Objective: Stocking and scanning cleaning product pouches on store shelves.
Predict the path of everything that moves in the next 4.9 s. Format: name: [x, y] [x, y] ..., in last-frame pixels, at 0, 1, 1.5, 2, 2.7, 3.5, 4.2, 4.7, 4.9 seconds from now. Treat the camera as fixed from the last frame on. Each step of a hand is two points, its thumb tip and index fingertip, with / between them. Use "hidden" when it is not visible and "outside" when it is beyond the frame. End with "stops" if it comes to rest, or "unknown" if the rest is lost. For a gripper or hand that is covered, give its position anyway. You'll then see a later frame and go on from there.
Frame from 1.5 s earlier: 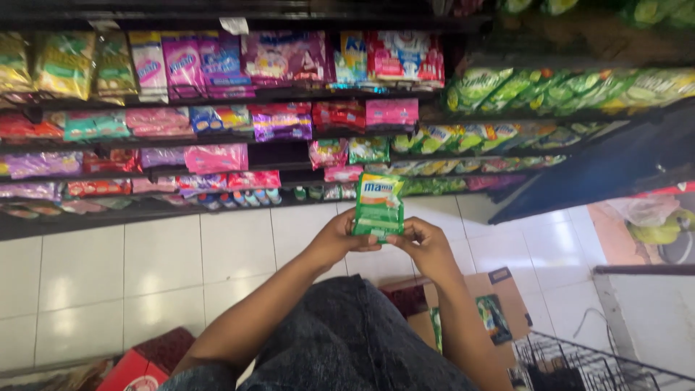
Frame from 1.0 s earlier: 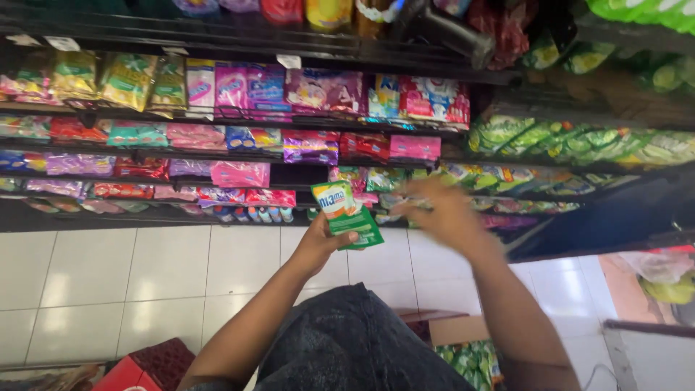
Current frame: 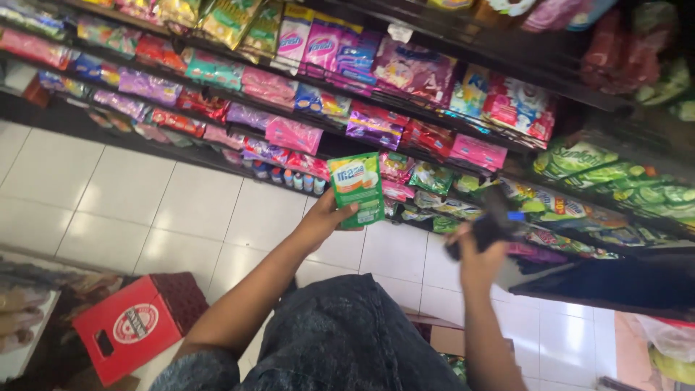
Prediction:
green Mama dish soap pouch: [357, 190] [359, 181] [360, 181] [359, 182] [360, 185] [357, 183] [353, 188] [368, 197] [393, 220]
black handheld barcode scanner: [488, 226] [402, 253] [399, 256] [396, 255] [396, 253] [566, 64] [549, 29] hidden hidden
left hand: [356, 206]/[357, 187] [360, 212]/[359, 182] [362, 215]/[360, 180] [366, 220]/[359, 181] [365, 219]/[358, 182] [364, 218]/[354, 179] [363, 221]/[350, 181] [373, 231]/[366, 193] [388, 256]/[389, 218]
right hand: [462, 228]/[474, 221] [394, 270]/[404, 262] [389, 272]/[396, 262] [385, 272]/[393, 261] [384, 269]/[388, 271] [556, 98]/[588, 64] [558, 46]/[569, 17] [483, 177]/[483, 165] [393, 251]/[405, 226]

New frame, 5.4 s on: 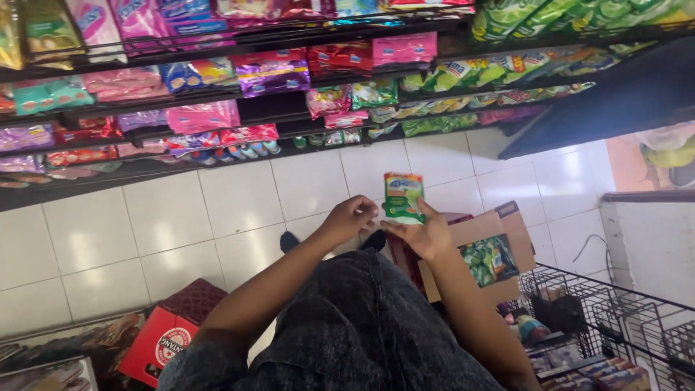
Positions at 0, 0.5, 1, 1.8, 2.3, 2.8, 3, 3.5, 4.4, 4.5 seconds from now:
green Mama dish soap pouch: [404, 199] [439, 206] [473, 192] [466, 170] [460, 164] [449, 153] [454, 141] [463, 168] outside outside
left hand: [376, 212]/[375, 211] [425, 206]/[428, 213] [462, 199]/[459, 193] [468, 171]/[461, 175] [456, 172]/[446, 171] [443, 161]/[439, 169] [435, 143]/[442, 149] [442, 177]/[445, 177] outside outside
right hand: [420, 198]/[397, 195] [447, 204]/[429, 207] [477, 192]/[458, 192] [473, 179]/[464, 201] [464, 173]/[465, 178] [456, 162]/[455, 158] [445, 157]/[452, 144] [488, 163]/[468, 158] outside outside

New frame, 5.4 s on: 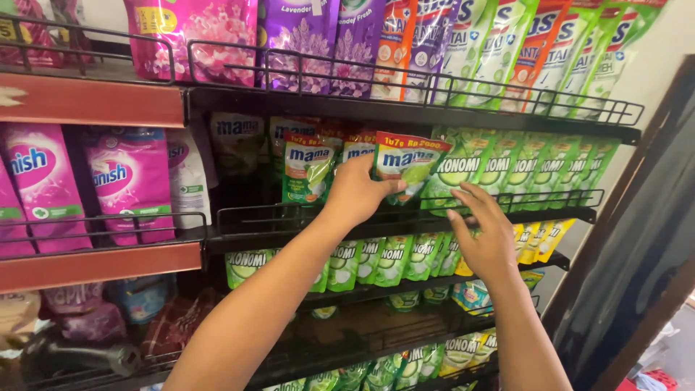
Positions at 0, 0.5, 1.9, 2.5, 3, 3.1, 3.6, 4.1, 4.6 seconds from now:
green Mama dish soap pouch: [406, 168] [420, 157] [418, 175] [421, 178] [424, 182] [424, 182] hidden hidden hidden
left hand: [403, 186]/[395, 172] [413, 176]/[405, 162] [404, 194]/[396, 183] [404, 197]/[391, 185] [383, 377]/[387, 369] unknown
right hand: [451, 212]/[453, 190] [453, 208]/[439, 193] [440, 223]/[443, 201] [444, 248]/[445, 231] [397, 385]/[397, 383] outside outside outside outside

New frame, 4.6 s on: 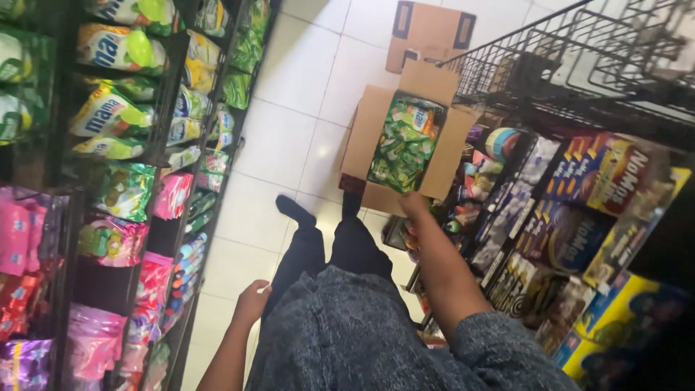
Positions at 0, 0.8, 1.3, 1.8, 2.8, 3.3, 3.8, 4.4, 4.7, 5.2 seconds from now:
green Mama dish soap pouch: hidden hidden [406, 147] [396, 159] [130, 343] outside outside outside outside outside
left hand: [271, 286]/[268, 283] [282, 280]/[279, 278] [282, 266]/[281, 264] [261, 269]/[260, 264] [152, 370]/[160, 323] outside/[107, 358] outside/[126, 374] outside outside outside
right hand: [400, 198]/[403, 197] [408, 142]/[407, 147] [408, 135]/[409, 139] [400, 163]/[404, 162] [154, 376]/[155, 375] outside unknown

